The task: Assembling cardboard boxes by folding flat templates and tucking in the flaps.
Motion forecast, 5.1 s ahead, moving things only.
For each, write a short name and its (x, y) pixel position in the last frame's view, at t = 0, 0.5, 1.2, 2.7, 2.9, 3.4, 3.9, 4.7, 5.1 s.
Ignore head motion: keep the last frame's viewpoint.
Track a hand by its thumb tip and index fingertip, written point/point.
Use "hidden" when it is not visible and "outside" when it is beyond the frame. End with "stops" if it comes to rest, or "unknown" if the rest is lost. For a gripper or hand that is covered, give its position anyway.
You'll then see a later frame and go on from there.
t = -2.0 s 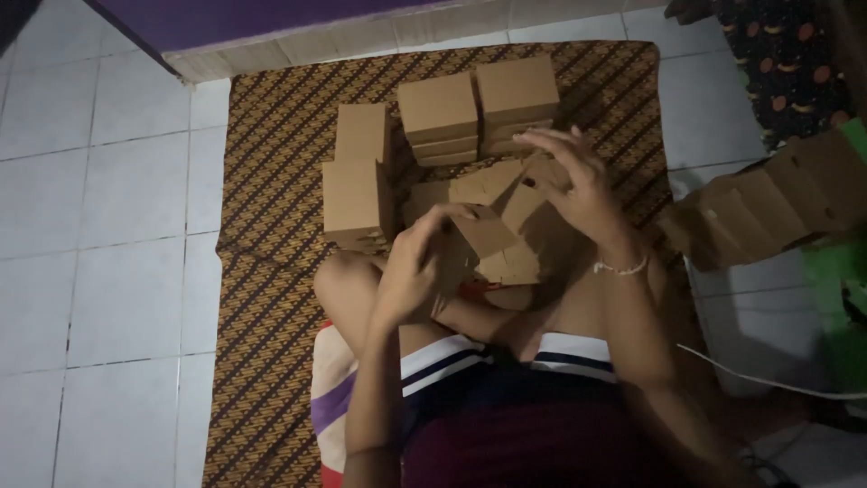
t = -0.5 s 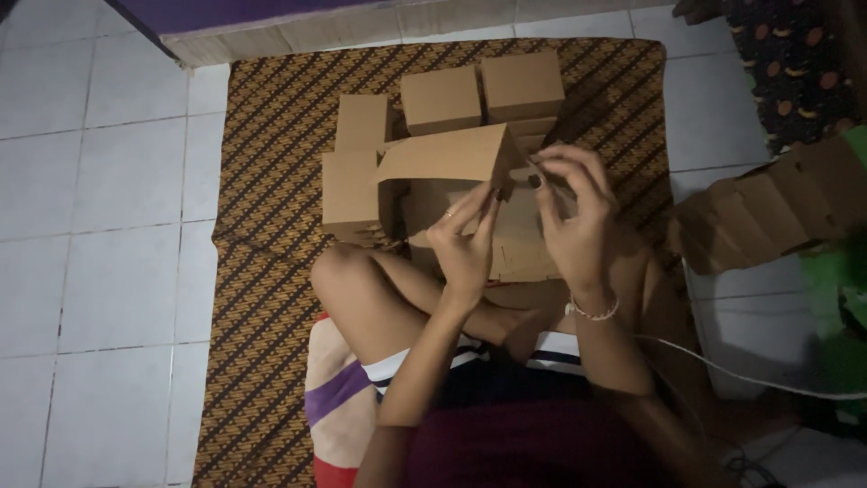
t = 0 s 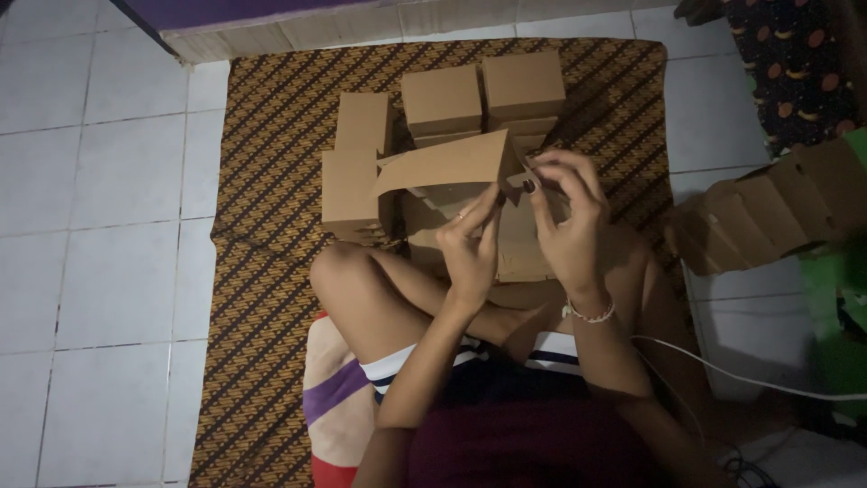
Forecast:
brown cardboard box template: (461, 169) (457, 173) (453, 163) (499, 198) (487, 199) (498, 204) (481, 199) (471, 194) (467, 197)
left hand: (499, 206)/(496, 180) (497, 205)/(496, 183) (488, 203)/(477, 176) (462, 196)/(465, 193) (484, 202)/(493, 213) (500, 208)/(505, 212) (524, 214)/(527, 208) (497, 207)/(496, 208) (495, 208)/(489, 207)
right hand: (529, 178)/(531, 175) (522, 183)/(525, 182) (489, 205)/(485, 189) (539, 219)/(534, 164) (506, 191)/(496, 164) (495, 178)/(496, 169) (519, 167)/(514, 161) (527, 190)/(522, 183) (527, 191)/(524, 186)

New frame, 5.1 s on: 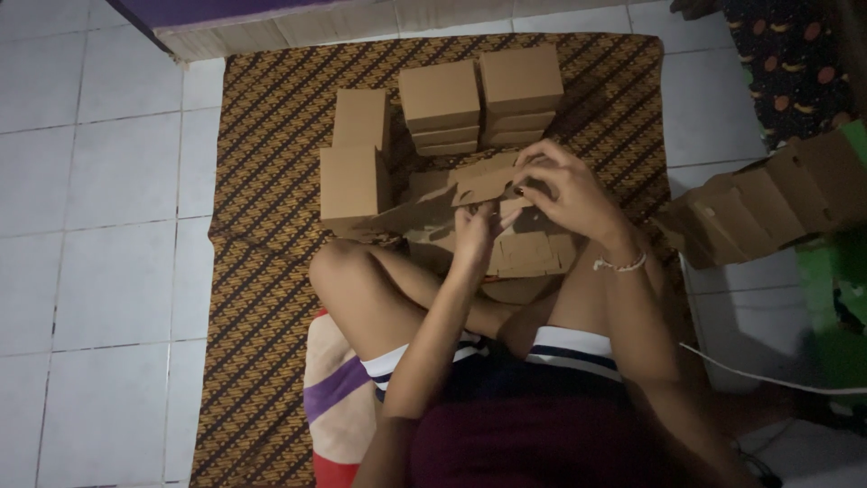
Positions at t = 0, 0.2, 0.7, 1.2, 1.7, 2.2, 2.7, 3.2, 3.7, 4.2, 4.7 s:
brown cardboard box template: (463, 197) (463, 197) (463, 198) (463, 201) (473, 194) (476, 194) (475, 201) (471, 198) (471, 192) (504, 213) (509, 221)
left hand: (492, 207)/(486, 206) (496, 203)/(490, 205) (490, 198)/(479, 203) (503, 208)/(508, 199) (513, 197)/(505, 202) (525, 206)/(513, 210) (525, 220)/(517, 213) (543, 242)/(543, 236) (526, 228)/(531, 213) (455, 168)/(478, 199) (466, 178)/(482, 189)
right hand: (523, 190)/(520, 185) (524, 188)/(519, 182) (525, 189)/(520, 186) (528, 198)/(533, 199) (525, 217)/(529, 210) (534, 218)/(539, 209) (531, 219)/(527, 207) (516, 219)/(519, 202) (529, 208)/(535, 202) (548, 188)/(549, 191) (539, 196)/(544, 191)

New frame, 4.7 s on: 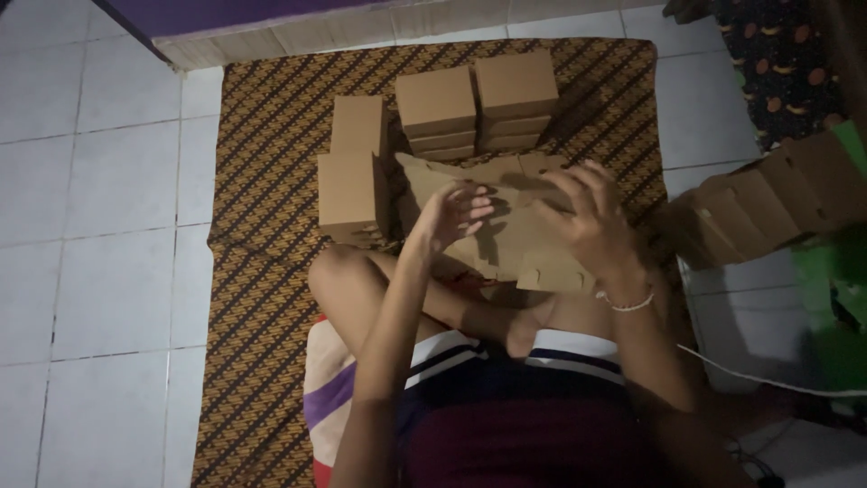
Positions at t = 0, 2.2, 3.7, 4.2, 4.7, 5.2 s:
brown cardboard box template: (508, 224) (481, 218) (463, 197) (467, 177) (481, 190) (465, 190)
left hand: (464, 181)/(481, 192) (519, 232)/(504, 233) (492, 216)/(480, 200) (437, 180)/(436, 181) (402, 195)/(412, 193) (392, 201)/(406, 197)
right hand: (537, 199)/(542, 194) (522, 178)/(526, 177) (496, 194)/(494, 196) (538, 191)/(532, 158) (547, 226)/(568, 128) (524, 194)/(537, 146)

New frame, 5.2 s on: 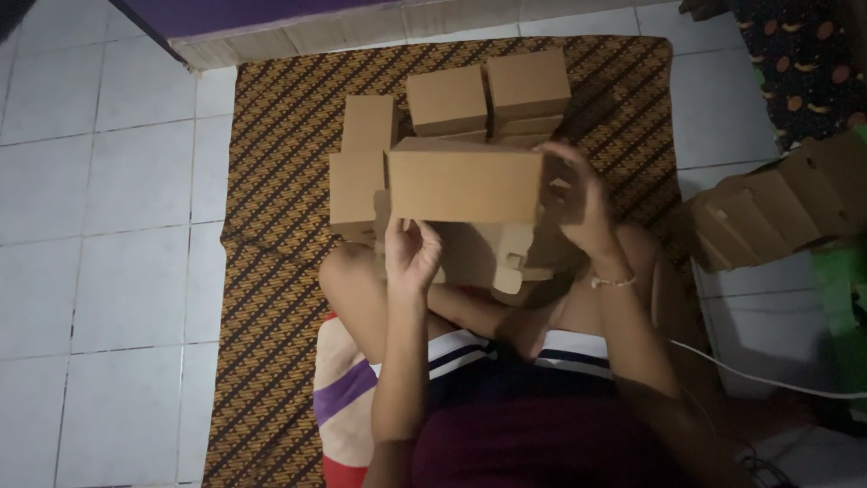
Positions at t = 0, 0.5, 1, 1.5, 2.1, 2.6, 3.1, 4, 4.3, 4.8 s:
brown cardboard box template: (471, 190) (474, 169) (462, 172) (467, 176) (463, 184) (466, 189) (472, 197) stops
left hand: (399, 201)/(413, 197) (466, 207)/(464, 187) (480, 192)/(479, 199) (470, 196)/(475, 197) (455, 183)/(455, 203) (465, 183)/(452, 183) (483, 198)/(473, 183) (487, 213)/(494, 220) (492, 203)/(494, 200) (484, 201)/(488, 200)
right hand: (531, 193)/(545, 145) (527, 183)/(542, 143) (534, 176)/(557, 131) (530, 183)/(527, 175) (518, 190)/(510, 199) (497, 202)/(495, 198) (496, 191)/(493, 184) (508, 186)/(503, 183) stops

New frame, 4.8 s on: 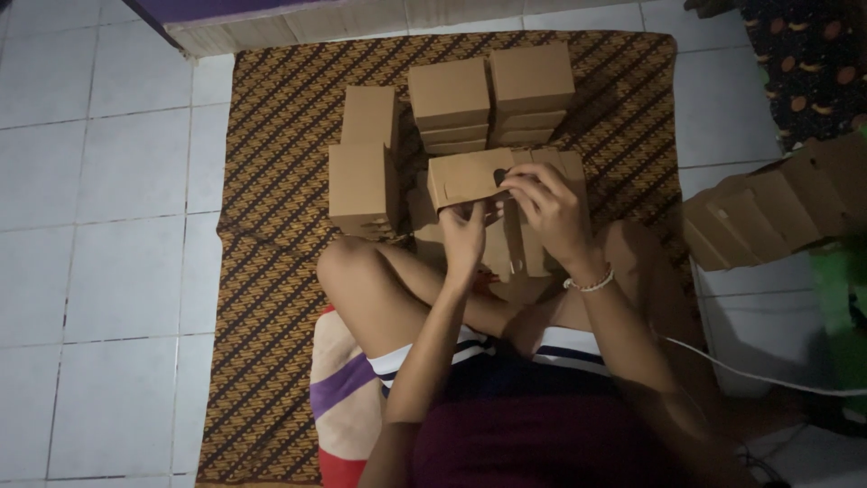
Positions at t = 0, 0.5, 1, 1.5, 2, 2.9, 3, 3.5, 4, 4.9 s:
brown cardboard box template: (477, 186) (475, 185) (474, 182) (470, 181) (470, 182) (456, 170) (455, 170) (466, 190) (489, 218) (486, 214)
left hand: (485, 197)/(490, 196) (481, 197)/(490, 212) (484, 201)/(479, 187) (485, 195)/(473, 184) (487, 191)/(487, 203) (466, 170)/(458, 168) (462, 170)/(459, 171) (473, 178)/(462, 175) (485, 200)/(474, 197) (527, 206)/(533, 221)
right hand: (508, 185)/(502, 185) (507, 188)/(502, 186) (507, 189)/(495, 183) (522, 192)/(492, 183) (529, 195)/(495, 185) (513, 224)/(520, 209) (516, 216)/(520, 202) (527, 186)/(532, 187) (528, 195)/(532, 195) (526, 186)/(541, 194)

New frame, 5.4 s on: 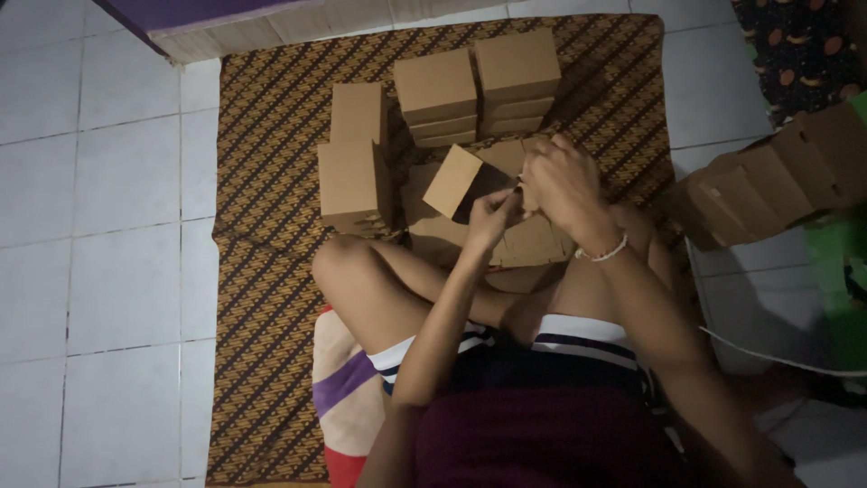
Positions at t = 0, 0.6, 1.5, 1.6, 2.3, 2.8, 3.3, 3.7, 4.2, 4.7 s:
brown cardboard box template: (481, 192) (482, 209) (486, 203) (486, 202) (485, 199) (480, 194) (501, 204) (503, 199) (504, 191) (487, 190)
left hand: (521, 193)/(525, 199) (521, 190)/(512, 184) (519, 186)/(507, 178) (519, 186)/(507, 178) (510, 181)/(505, 182) (502, 180)/(481, 184) (479, 190)/(465, 201) (444, 191)/(445, 189) (422, 196)/(426, 194) (401, 176)/(436, 163)
right hand: (523, 171)/(537, 178) (507, 190)/(526, 178) (528, 171)/(503, 147) (528, 174)/(506, 156) (523, 182)/(518, 174) (537, 216)/(504, 179) (573, 169)/(551, 136) (585, 174)/(577, 142) (545, 165)/(552, 136) (546, 159)/(547, 145)

